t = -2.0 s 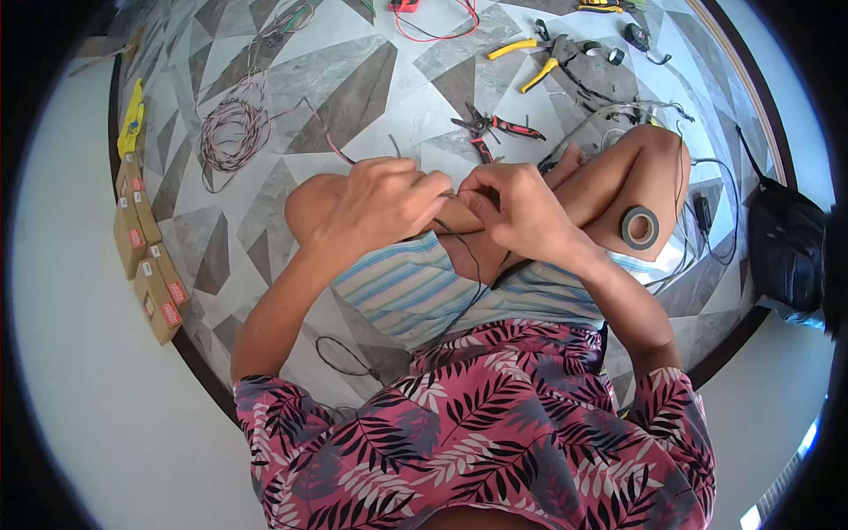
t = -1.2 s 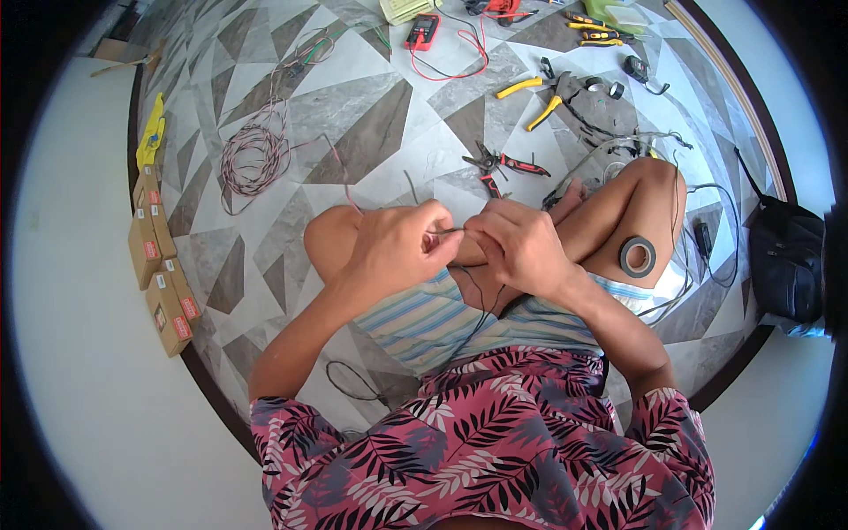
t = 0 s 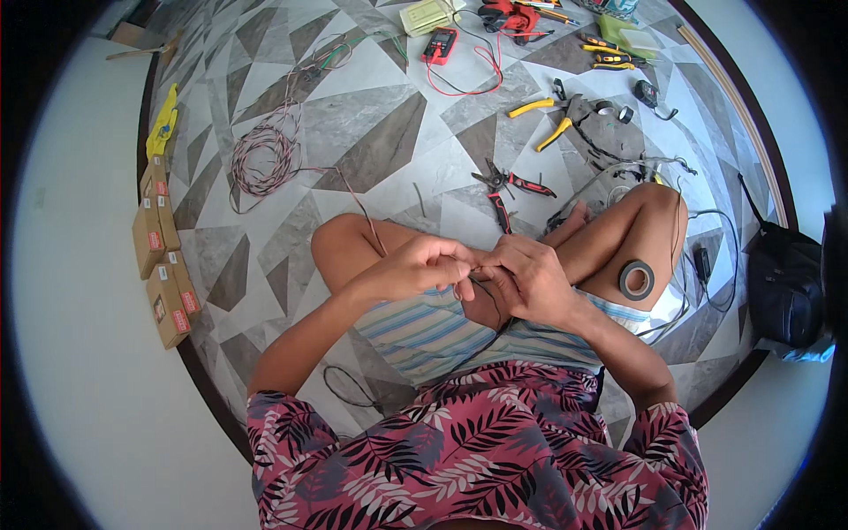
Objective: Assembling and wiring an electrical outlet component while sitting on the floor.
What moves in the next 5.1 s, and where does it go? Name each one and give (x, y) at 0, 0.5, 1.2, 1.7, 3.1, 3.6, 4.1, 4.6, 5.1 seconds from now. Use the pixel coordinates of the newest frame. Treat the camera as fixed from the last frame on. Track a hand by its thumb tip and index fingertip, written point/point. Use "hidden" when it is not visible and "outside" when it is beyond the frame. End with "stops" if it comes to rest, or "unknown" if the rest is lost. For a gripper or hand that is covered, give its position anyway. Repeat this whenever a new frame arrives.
red and black twisted wire: (364, 212) (369, 209) (366, 215) (272, 147) (384, 218) (360, 226) (374, 221) (397, 225) (375, 223)
black cable with yellowish lead: (505, 325) (507, 323) (508, 321) (514, 330) (511, 331) (513, 327) (501, 348) (511, 334) (512, 333)
left hand: (467, 273)/(474, 273) (474, 267)/(472, 263) (473, 251)/(482, 256) (482, 277)/(479, 298) (473, 278)/(473, 288) (470, 280)/(468, 280) (475, 305)/(473, 320) (468, 287)/(470, 283) (472, 289)/(474, 298)
right hand: (494, 273)/(494, 266) (490, 272)/(485, 258) (505, 273)/(494, 258) (509, 291)/(500, 276) (506, 281)/(505, 264) (495, 295)/(488, 295) (496, 314)/(498, 301) (496, 291)/(492, 274) (503, 295)/(498, 280)

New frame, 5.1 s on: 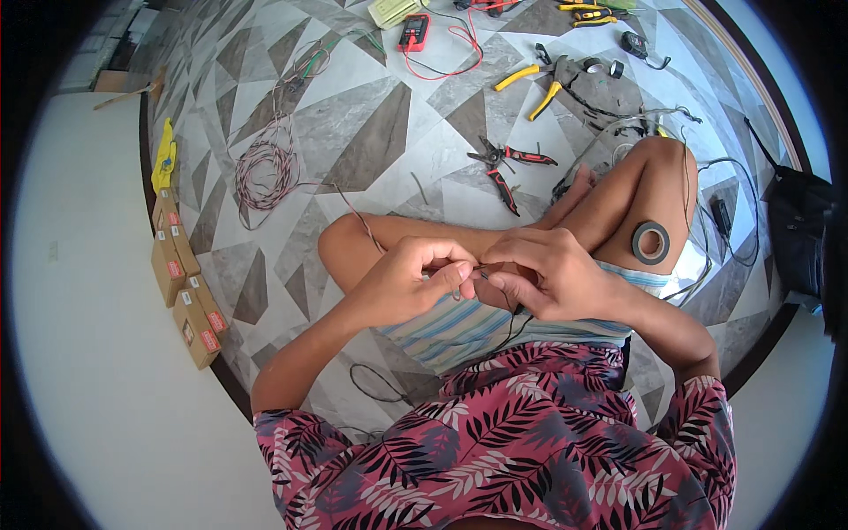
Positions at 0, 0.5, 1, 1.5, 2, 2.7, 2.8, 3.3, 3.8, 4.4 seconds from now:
roll of black electrical tape: (649, 242) (649, 242) (649, 242) (649, 242) (649, 242) (649, 242) (646, 241) (555, 207) (534, 217) (491, 281)
red and black twisted wire: (363, 220) (360, 220) (330, 233) (362, 216) (358, 218) (388, 195) (328, 173) (373, 206) (370, 212) (379, 206)
black cable with yellowish lead: (517, 313) (515, 311) (547, 312) (516, 322) (515, 320) (540, 278) (542, 271) (538, 294) (512, 303) (529, 233)
left hand: (470, 272)/(475, 281) (473, 259)/(479, 286) (465, 273)/(458, 271) (477, 278)/(474, 284) (467, 283)/(471, 282) (462, 246)/(466, 240) (469, 237)/(475, 231) (478, 252)/(481, 241) (471, 268)/(472, 250) (465, 242)/(471, 235)
right hand: (502, 274)/(494, 259) (500, 280)/(491, 268) (492, 261)/(493, 271) (495, 281)/(500, 272) (507, 285)/(501, 266) (583, 259)/(592, 233) (631, 272)/(646, 244) (541, 243)/(556, 217) (524, 239)/(543, 221) (501, 300)/(512, 285)

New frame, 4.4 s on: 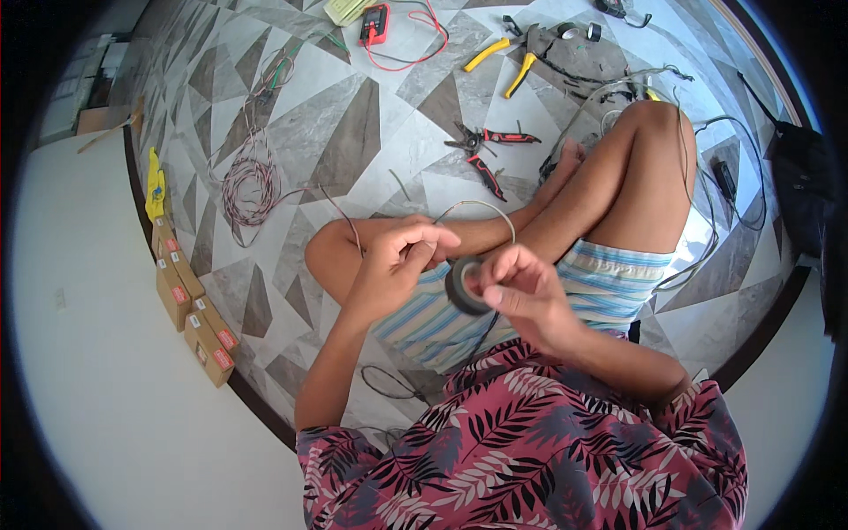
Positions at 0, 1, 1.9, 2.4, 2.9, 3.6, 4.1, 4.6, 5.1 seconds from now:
roll of black electrical tape: (470, 285) (472, 269) (442, 257) (450, 259) (452, 266) (464, 271) (451, 258) (440, 251) (436, 251)
red and black twisted wire: (347, 219) (345, 216) (341, 219) (335, 221) (341, 212) (352, 209) (338, 215) (318, 211) (319, 219)
black cable with yellowish lead: (510, 225) (502, 230) (506, 238) (507, 231) (508, 235) (517, 240) (487, 320) (452, 234) (461, 350)
left hand: (441, 243)/(448, 235) (442, 267)/(442, 257) (421, 256)/(413, 230) (423, 248)/(427, 235) (429, 250)/(436, 247) (437, 250)/(433, 248) (432, 267)/(430, 250) (402, 256)/(414, 246) (397, 248)/(395, 244)
right hand: (483, 304)/(494, 286) (466, 299)/(477, 277) (452, 275)/(442, 271) (456, 279)/(463, 278) (452, 289)/(462, 270) (452, 281)/(453, 269) (462, 278)/(468, 237) (432, 269)/(461, 227) (449, 258)/(453, 218)

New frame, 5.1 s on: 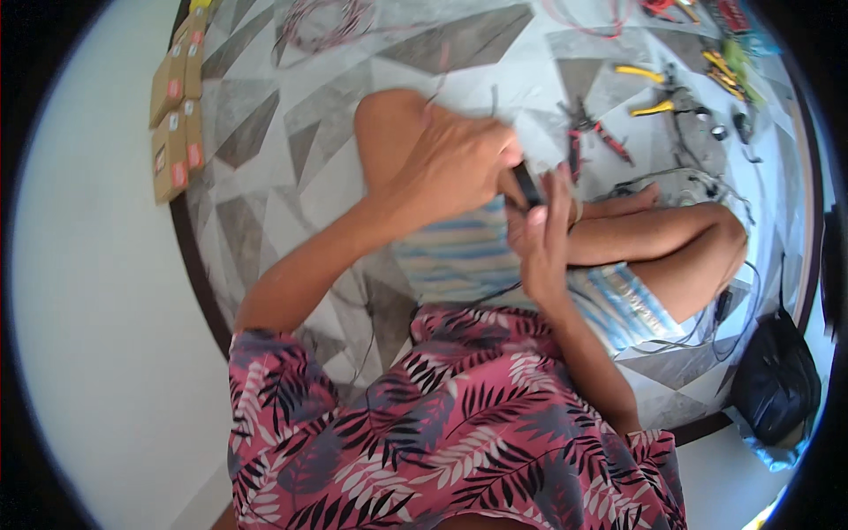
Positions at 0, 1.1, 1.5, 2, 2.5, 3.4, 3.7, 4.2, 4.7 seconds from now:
roll of black electrical tape: (526, 185) (536, 197) (534, 146) (569, 157) (522, 195) (500, 143) (509, 152) (491, 194) (497, 206)
red and black twisted wire: (441, 73) (410, 60) (401, 56) (394, 38) (435, 55) (443, 63) (450, 71) (442, 63) (446, 69)
black cable with yellowish lead: (497, 294) (529, 278) (541, 272) (542, 279) (536, 271) (537, 273) (577, 204) (568, 220) (566, 214)
left hand: (502, 157)/(499, 151) (526, 183)/(526, 160) (533, 197)/(529, 161) (542, 167)/(545, 162) (511, 175)/(503, 173) (488, 178)/(491, 174) (498, 190)/(493, 197) (471, 179)/(469, 176) (473, 182)/(486, 177)
right hand: (541, 202)/(563, 171) (552, 165)/(511, 181) (592, 174)/(556, 175) (567, 167)/(561, 166) (519, 203)/(528, 167) (539, 187)/(522, 192) (508, 201)/(534, 150) (496, 205)/(512, 199) (483, 229)/(488, 189)

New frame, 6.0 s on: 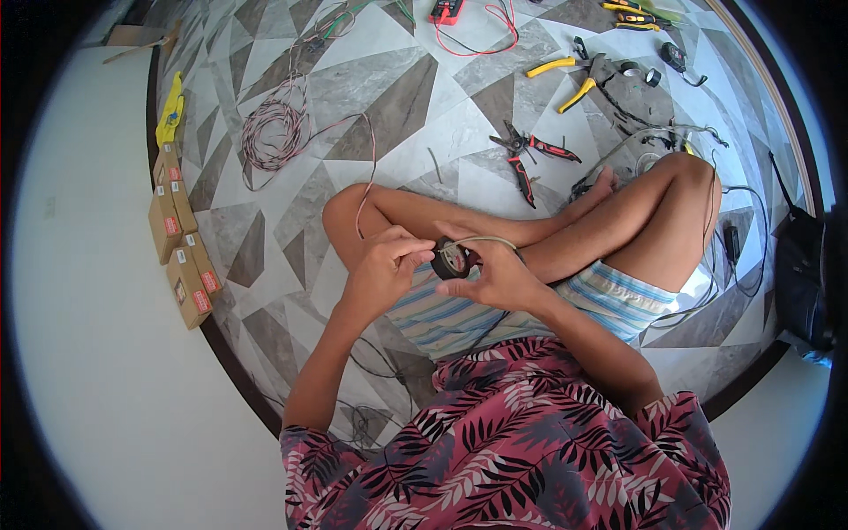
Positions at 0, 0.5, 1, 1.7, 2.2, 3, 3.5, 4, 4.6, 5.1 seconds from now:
roll of black electrical tape: (452, 258) (469, 272) (449, 245) (463, 266) (451, 226) (460, 263) (472, 243) (464, 209) (465, 228) (441, 257)
red and black twisted wire: (374, 162) (374, 162) (377, 164) (375, 165) (381, 163) (378, 165) (381, 163) (375, 158) (382, 185) (372, 194)
black cable with yellowish lead: (513, 248) (526, 254) (524, 251) (526, 257) (512, 322) (524, 262) (508, 325) (516, 310) (508, 295) (497, 310)
left hand: (427, 255)/(431, 243) (437, 246)/(439, 240) (435, 256)/(448, 238) (437, 249)/(444, 244) (439, 250)/(431, 258) (435, 256)/(439, 248) (428, 247)/(441, 240) (430, 220)/(423, 212) (475, 243)/(469, 196) (466, 254)/(460, 244)
right hand: (442, 286)/(442, 230) (454, 248)/(444, 254) (452, 273)/(461, 250) (449, 276)/(448, 261) (476, 269)/(470, 284) (451, 281)/(447, 229) (488, 212)/(459, 248) (479, 242)/(476, 232) (492, 225)/(495, 221) (472, 238)/(469, 235)

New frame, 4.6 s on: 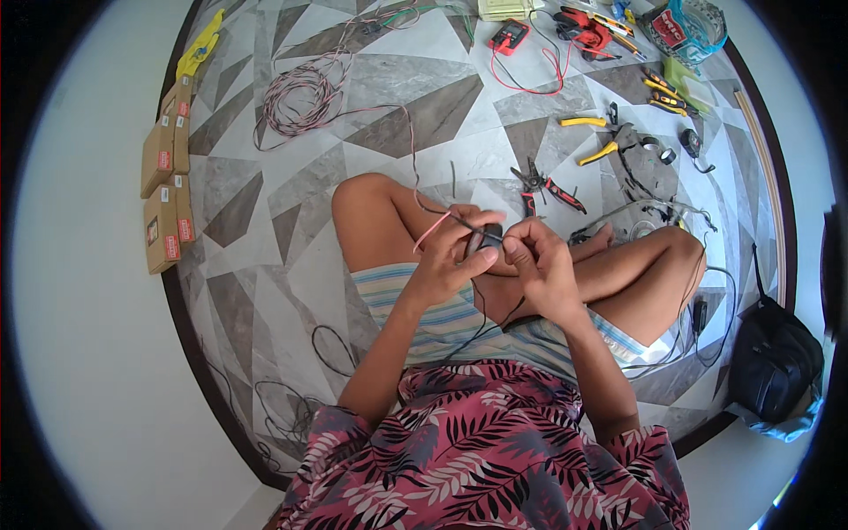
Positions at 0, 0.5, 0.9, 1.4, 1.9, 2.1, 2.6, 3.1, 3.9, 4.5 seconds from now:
roll of black electrical tape: (484, 242) (452, 263) (465, 257) (480, 215) (465, 242) (460, 257) (483, 238) (475, 236) (464, 265) (489, 223)
red and black twisted wire: (416, 179) (403, 185) (427, 179) (415, 167) (409, 179) (400, 182) (413, 176) (412, 181) (392, 182) (413, 171)
black cable with yellowish lead: (507, 314) (493, 326) (489, 328) (481, 328) (500, 300) (486, 299) (485, 304) (495, 297) (487, 298) (480, 307)
left hand: (490, 258)/(496, 214) (476, 266)/(472, 256) (453, 271)/(473, 253) (475, 221)/(458, 193) (485, 255)/(486, 233) (478, 260)/(477, 240) (473, 266)/(468, 222) (481, 251)/(473, 195) (483, 263)/(474, 239) (471, 244)/(454, 235)
right hand: (509, 246)/(511, 243) (486, 254)/(483, 250) (487, 252)/(482, 246) (482, 250)/(479, 242) (484, 253)/(481, 255) (480, 249)/(476, 254) (483, 248)/(481, 247) (489, 250)/(489, 253) (487, 250)/(484, 256) (483, 249)/(482, 246)

